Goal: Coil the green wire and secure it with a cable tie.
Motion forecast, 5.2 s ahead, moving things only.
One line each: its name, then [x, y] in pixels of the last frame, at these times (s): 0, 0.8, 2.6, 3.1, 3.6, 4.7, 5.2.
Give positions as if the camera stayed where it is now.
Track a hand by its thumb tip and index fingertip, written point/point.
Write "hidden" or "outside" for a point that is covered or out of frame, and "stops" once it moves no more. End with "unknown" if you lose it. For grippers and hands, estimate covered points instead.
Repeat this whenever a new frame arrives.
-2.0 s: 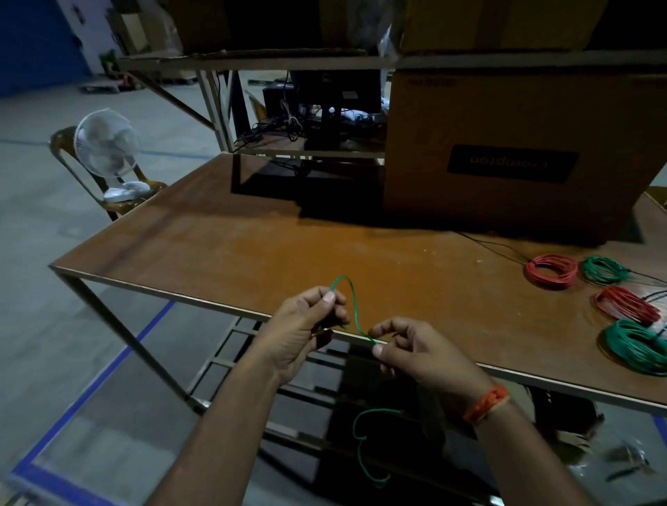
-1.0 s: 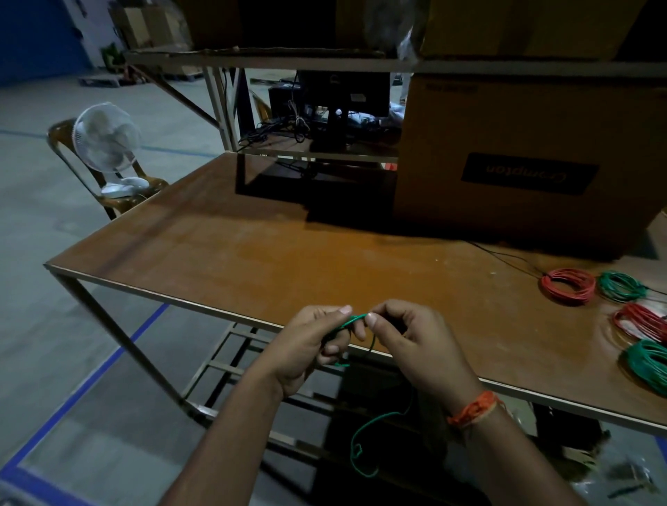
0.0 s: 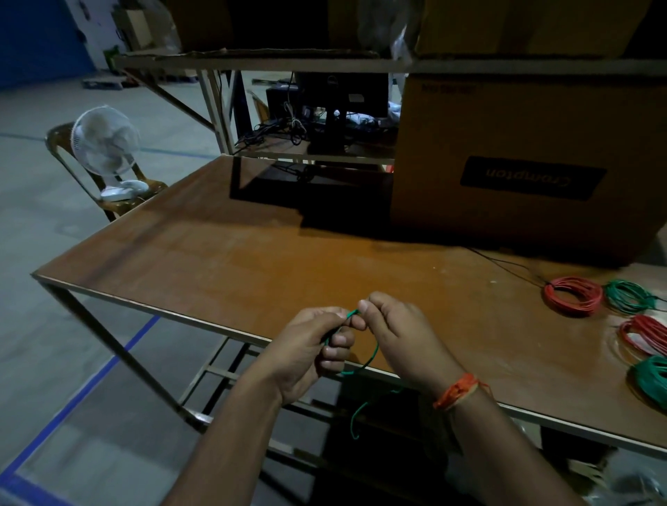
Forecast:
green wire: [354, 315] [366, 304] [367, 281] [348, 267] [352, 289] [374, 299] [386, 306]
left hand: [347, 313]/[359, 325] [353, 305]/[363, 325] [330, 270]/[334, 277] unknown
right hand: [360, 302]/[370, 328] [376, 299]/[382, 325] [382, 315]/[370, 328] [400, 335]/[398, 352] [403, 349]/[408, 370] [389, 295]/[392, 329] [392, 297]/[393, 319]

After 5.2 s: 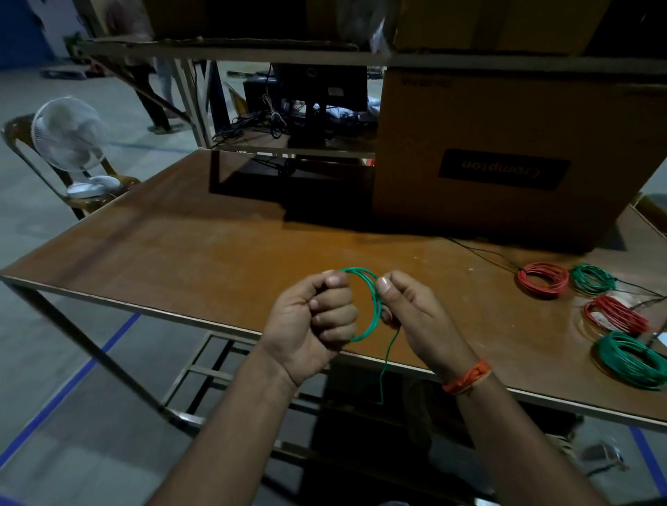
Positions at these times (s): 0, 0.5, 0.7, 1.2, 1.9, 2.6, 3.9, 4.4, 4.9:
green wire: [372, 291] [318, 251] [335, 264] [363, 294] [417, 318] [328, 259] [370, 259] [374, 255] [328, 238]
left hand: [340, 274]/[333, 285] [290, 246]/[306, 255] [329, 267]/[342, 287] [351, 282]/[360, 312] [418, 318]/[419, 344] [291, 242]/[289, 256] [357, 244]/[360, 277] unknown
right hand: [377, 283]/[379, 304] [358, 340]/[360, 346] [364, 336]/[354, 328] [373, 293]/[359, 288] [431, 309]/[420, 340] [345, 294]/[347, 285] [381, 249]/[373, 258] [384, 259]/[384, 279] [375, 301]/[380, 305]

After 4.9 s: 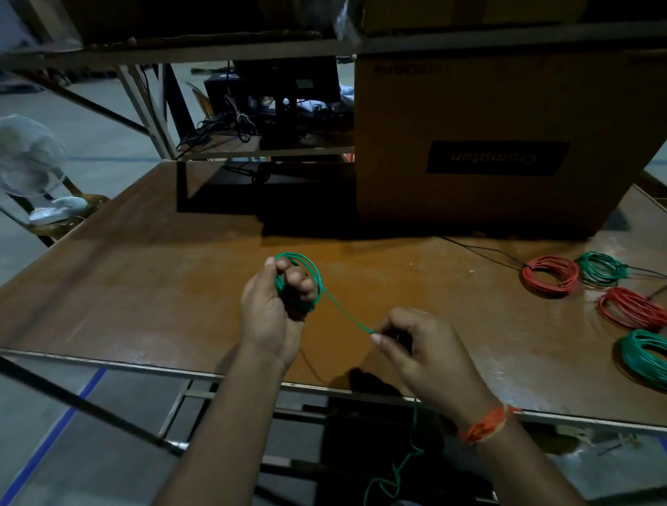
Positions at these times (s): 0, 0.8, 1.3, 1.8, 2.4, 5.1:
green wire: [311, 269] [386, 321] [352, 284] [296, 264] [366, 332] hidden
left hand: [273, 259]/[285, 271] [363, 295]/[359, 323] unknown
right hand: [373, 337]/[380, 343] [396, 249]/[381, 289] [361, 324]/[361, 343] [360, 355]/[356, 360] [381, 309]/[387, 299] unknown

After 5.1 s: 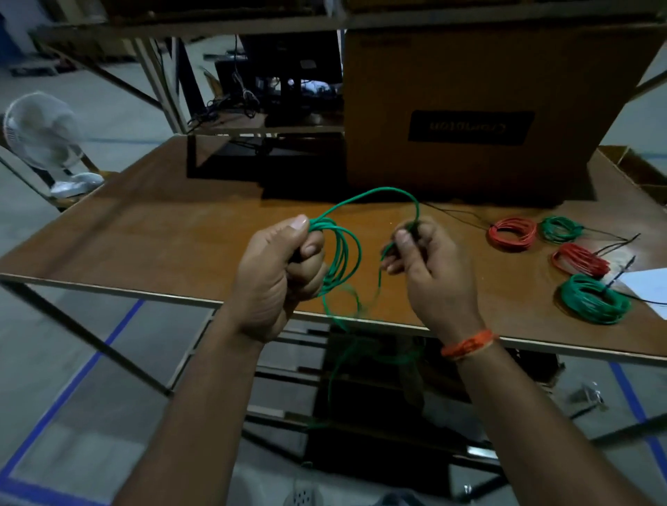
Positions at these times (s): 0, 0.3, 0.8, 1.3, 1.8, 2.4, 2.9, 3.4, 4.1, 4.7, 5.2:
green wire: hidden [348, 243] [316, 229] [266, 213] [318, 261] [292, 237] [286, 248] [281, 253] [309, 259] [296, 264] [287, 261]

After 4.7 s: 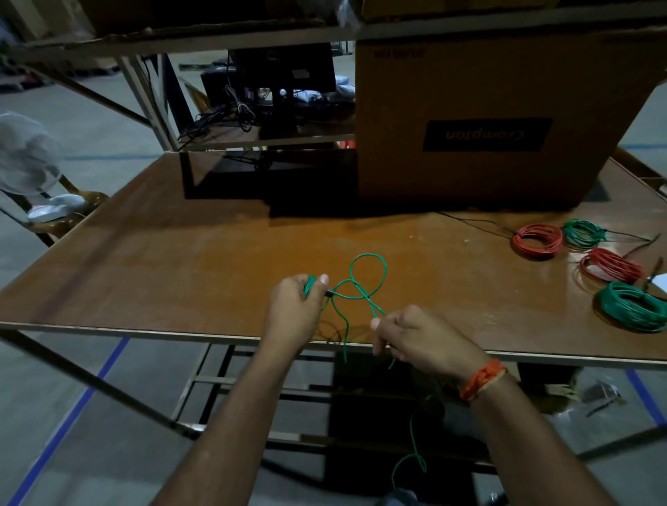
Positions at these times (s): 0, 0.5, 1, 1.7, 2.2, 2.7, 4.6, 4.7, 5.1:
green wire: [333, 295] [322, 292] [343, 305] [342, 306] [340, 297] [338, 293] [329, 309] [337, 295] [450, 235]
left hand: [321, 273]/[323, 295] [243, 259]/[250, 280] [329, 279]/[339, 305] [325, 283]/[336, 310] [320, 271]/[328, 297] [321, 266]/[328, 296] unknown
right hand: [371, 320]/[379, 354] [415, 313]/[426, 340] [383, 309]/[370, 324] [384, 291]/[389, 331] [372, 297]/[389, 311] [366, 281]/[373, 279] [323, 264]/[348, 296] [357, 244]/[367, 277] [506, 215]/[486, 229]

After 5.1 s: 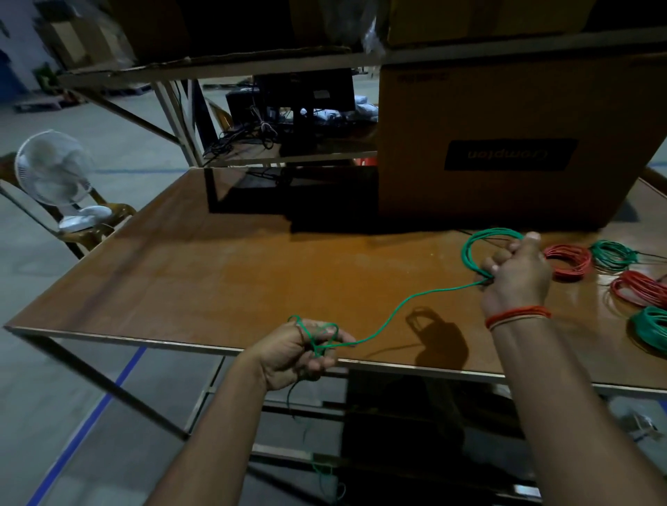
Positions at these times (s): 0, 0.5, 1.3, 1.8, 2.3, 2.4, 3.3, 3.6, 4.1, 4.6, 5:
green wire: [477, 256] [401, 304] [400, 320] [418, 304] [401, 327] [405, 332] [394, 305] [379, 319] [384, 325] [278, 260] [310, 267]
left hand: [339, 334]/[351, 345] [332, 318]/[352, 319] [332, 296]/[341, 310] [280, 289]/[290, 294] [336, 270]/[353, 286] [326, 271]/[345, 287] [374, 295]/[386, 307] [379, 321]/[353, 275] [375, 304]/[371, 315] [251, 255]/[270, 263] [287, 253]/[303, 266]
right hand: [534, 237]/[514, 251] [400, 280]/[413, 305] [399, 286]/[397, 306] [434, 267]/[428, 280] [385, 300]/[388, 311] [388, 308]/[390, 313] [411, 282]/[408, 293] [388, 298]/[393, 309] [385, 295]/[386, 304] [448, 303]/[439, 285] [392, 319]/[393, 293]

